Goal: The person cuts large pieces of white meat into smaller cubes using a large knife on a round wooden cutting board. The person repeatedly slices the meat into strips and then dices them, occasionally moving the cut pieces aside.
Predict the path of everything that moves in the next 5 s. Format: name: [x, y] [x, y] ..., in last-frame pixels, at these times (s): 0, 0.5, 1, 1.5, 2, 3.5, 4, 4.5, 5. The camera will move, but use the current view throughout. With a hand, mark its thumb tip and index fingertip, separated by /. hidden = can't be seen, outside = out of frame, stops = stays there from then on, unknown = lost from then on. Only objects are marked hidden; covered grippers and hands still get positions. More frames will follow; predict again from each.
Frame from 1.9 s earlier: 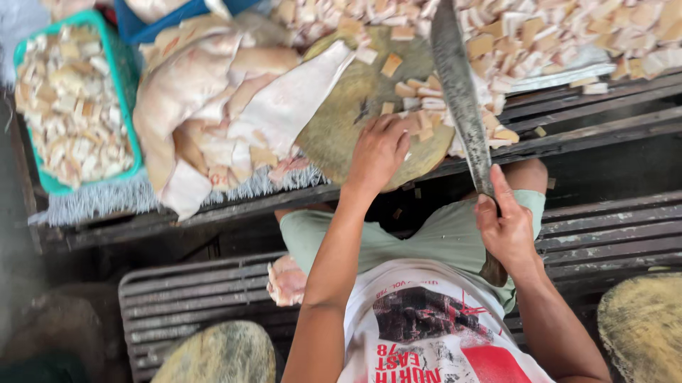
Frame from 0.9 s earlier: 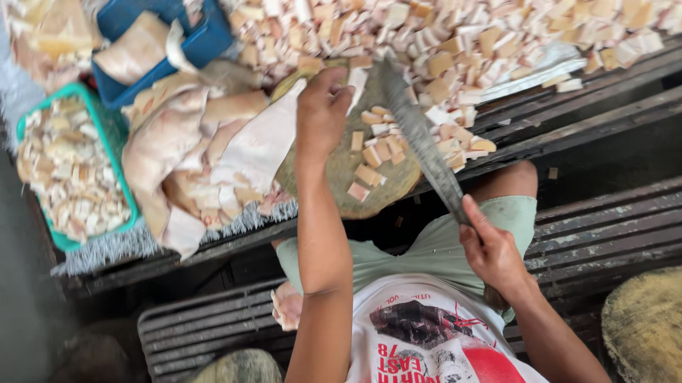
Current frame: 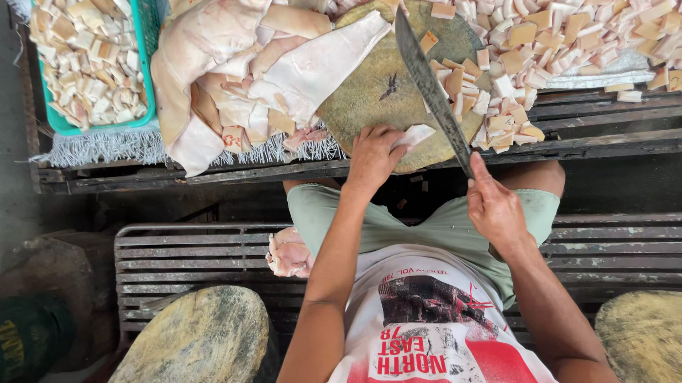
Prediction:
large machete knife: [445, 119] [434, 143] [416, 151] [418, 168] [566, 15] [421, 78] [533, 100] [450, 114] [588, 91]
triangular slab of white pork skin: [320, 69] [320, 69] [320, 69] [320, 69] [320, 69] [329, 47] [411, 121] [386, 132] [389, 132]
small scrap of pork skin: [413, 137] [402, 145] [395, 145] [402, 141] hidden hidden hidden hidden hidden
left hand: [405, 151]/[402, 137] [393, 162]/[392, 148] [391, 162]/[387, 149] [371, 137]/[363, 131] [504, 61]/[511, 16] [348, 64]/[335, 46] [387, 136]/[385, 126] [358, 149]/[356, 136] [357, 151]/[354, 138]
right hand: [474, 188]/[478, 152] [472, 213]/[468, 178] [460, 218]/[453, 182] [473, 224]/[461, 192] [572, 98]/[586, 60] [429, 130]/[436, 87] [525, 179]/[551, 139] [481, 192]/[482, 157] [524, 197]/[553, 168]

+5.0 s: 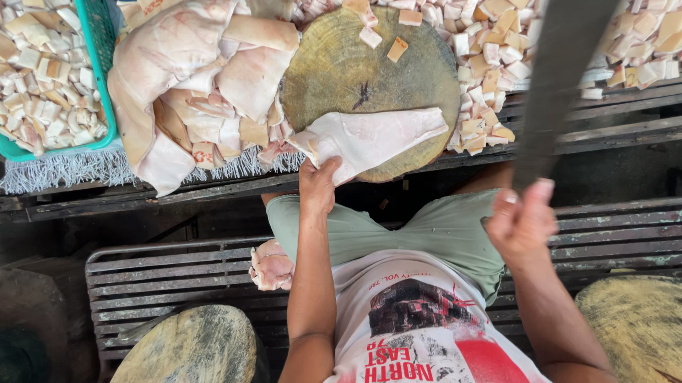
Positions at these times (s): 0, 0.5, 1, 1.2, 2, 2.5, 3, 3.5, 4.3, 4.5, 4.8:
large machete knife: [554, 96] [443, 103] [519, 104] [413, 127] [403, 124] [398, 131] [382, 134] [480, 85] [413, 113] [394, 127] [417, 100]
triangular slab of white pork skin: [368, 138] [362, 140] [360, 139] [359, 138] [358, 140] [348, 141] [346, 143] [347, 143] [385, 133] [372, 141] [371, 138]
left hand: [337, 160]/[333, 146] [337, 161]/[333, 147] [339, 160]/[337, 148] [339, 162]/[336, 149] [345, 162]/[343, 154] [341, 160]/[340, 153] [350, 161]/[339, 149] [349, 161]/[342, 146] [377, 150]/[364, 142] [369, 153]/[357, 154] [369, 150]/[353, 151]
right hand: [501, 199]/[527, 170] [473, 202]/[479, 169] [504, 199]/[529, 182] [457, 205]/[458, 179] [445, 199]/[445, 167] [443, 210]/[438, 174] [427, 204]/[422, 170] [452, 193]/[463, 170] [447, 197]/[449, 162] [433, 202]/[429, 165] [458, 198]/[467, 172]

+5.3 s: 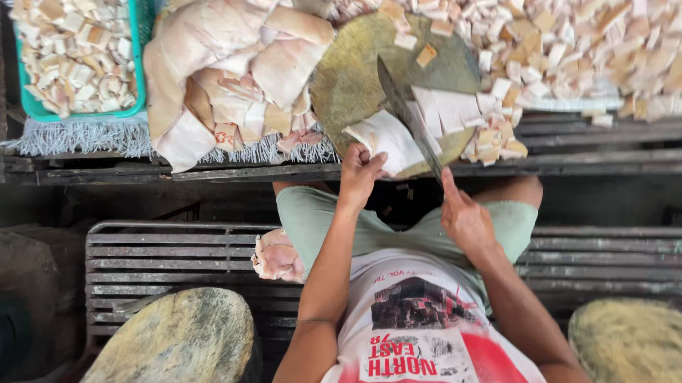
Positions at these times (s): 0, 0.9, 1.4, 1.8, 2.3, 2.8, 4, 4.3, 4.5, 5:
large machete knife: [416, 130] [428, 140] [404, 139] [531, 117] [404, 130] [501, 131] [429, 125] [419, 104] [459, 117] [468, 125]
triangular slab of white pork skin: [384, 140] [370, 139] [385, 139] [388, 135] [400, 149] [410, 124] hidden hidden hidden hidden
white pork skin strip: hidden hidden hidden hidden hidden hidden hidden [408, 113] [401, 102] [393, 80]
long thick pork skin strip: hidden hidden hidden hidden hidden hidden [385, 94] [362, 71] [360, 74] [341, 41]
left hand: [384, 155]/[375, 151] [370, 153]/[361, 149] [393, 152]/[366, 141] [372, 150]/[351, 143] [393, 147]/[368, 121] [427, 127]/[381, 103] [397, 120]/[357, 94] [374, 87]/[337, 53] [418, 139]/[409, 93] [386, 102]/[372, 70]
right hand: [445, 205]/[446, 171] [467, 212]/[464, 177] [443, 213]/[441, 176] [497, 212]/[530, 192] [436, 200]/[436, 166] [498, 192]/[517, 160] [451, 194]/[455, 158] [442, 177]/[445, 138] [467, 177]/[478, 145] [469, 180]/[486, 149]

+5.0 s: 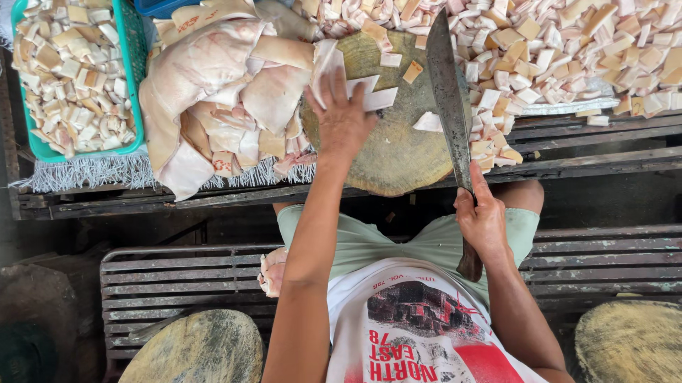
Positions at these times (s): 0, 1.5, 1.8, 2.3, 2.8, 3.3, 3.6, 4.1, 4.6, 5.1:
large machete knife: [456, 138] [428, 161] [450, 150] [456, 141] [462, 133] [474, 131] [433, 155] [437, 154] [424, 167] [414, 179]
small pork skin end piece: [428, 122] [422, 159] [419, 162] hidden hidden hidden hidden hidden hidden hidden
white pork skin strip: [378, 100] [376, 96] [376, 96] [376, 96] [392, 117] [418, 162] [415, 167] [417, 163] [410, 167] [415, 161]
left hand: [375, 120]/[358, 90] [412, 162]/[407, 157] [396, 149]/[395, 140] [359, 106]/[360, 79] [388, 127]/[383, 107] [404, 185]/[406, 157] [398, 186]/[400, 170] [401, 183]/[401, 168] [403, 185]/[398, 170] [342, 132]/[330, 110]
right hand: [462, 193]/[476, 162] [468, 242]/[466, 205] [480, 235]/[486, 199] [482, 213]/[486, 179] [480, 202]/[486, 168] [492, 215]/[509, 186] [466, 234]/[466, 198] [468, 236]/[469, 199] [460, 243]/[459, 207] [459, 242]/[453, 209]

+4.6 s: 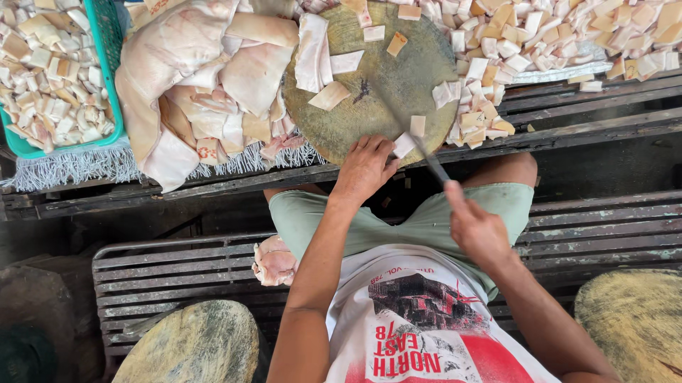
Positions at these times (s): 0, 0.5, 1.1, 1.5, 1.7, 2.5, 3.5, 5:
large machete knife: [418, 144] [407, 156] [457, 127] [416, 132] [427, 123] [430, 134] [448, 112] [436, 123]
tan pork skin strip: [329, 96] [335, 94] [399, 126] [401, 134] [403, 132] [401, 138] hidden hidden
short white pork skin strip: [346, 62] [346, 62] [346, 62] [346, 62] [346, 62] [346, 62] [363, 67] [405, 131]
left hand: [397, 164]/[392, 148] [333, 113]/[318, 89] [389, 137]/[393, 127] [379, 161]/[394, 144] [380, 162]/[394, 145] [380, 163]/[392, 147] [348, 65]/[350, 58] [398, 155]/[398, 125]
right hand: [457, 219]/[455, 182] [456, 219]/[448, 185] [477, 193]/[483, 158] [457, 204]/[452, 169] [466, 197]/[468, 164] [460, 210]/[457, 183] [478, 178]/[479, 147] [465, 188]/[468, 153]

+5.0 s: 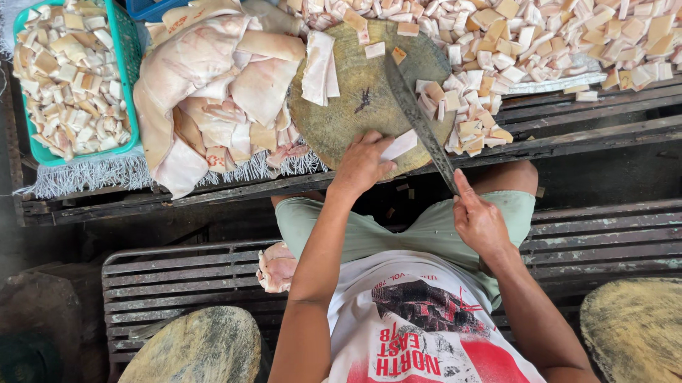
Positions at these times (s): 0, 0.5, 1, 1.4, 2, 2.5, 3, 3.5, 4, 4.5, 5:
large machete knife: [428, 138] [456, 120] [477, 125] [446, 129] [410, 169] [430, 127] [447, 110] [443, 125] [430, 133] [414, 142] [419, 145]
short white pork skin strip: [399, 146] [399, 153] [398, 157] [393, 159] [395, 156] hidden hidden hidden hidden hidden hidden
long thick pork skin strip: [318, 67] [318, 67] [318, 67] [318, 67] [318, 67] [321, 61] [310, 57] [409, 142] [399, 151] [397, 153] [394, 155]
left hand: [392, 169]/[392, 140] [384, 179]/[381, 160] [389, 175]/[384, 158] [389, 176]/[381, 162] [344, 124]/[336, 114] [328, 95]/[296, 65] [306, 65]/[303, 47] [382, 177]/[389, 153] [366, 185]/[375, 168] stops
right hand: [459, 201]/[460, 168] [475, 204]/[488, 179] [482, 215]/[504, 190] [475, 216]/[487, 188] [459, 232]/[454, 196] [467, 188]/[465, 156] [476, 179]/[478, 147] [471, 197]/[475, 162] [468, 208]/[464, 171] [458, 214]/[451, 179] [459, 212]/[454, 183]

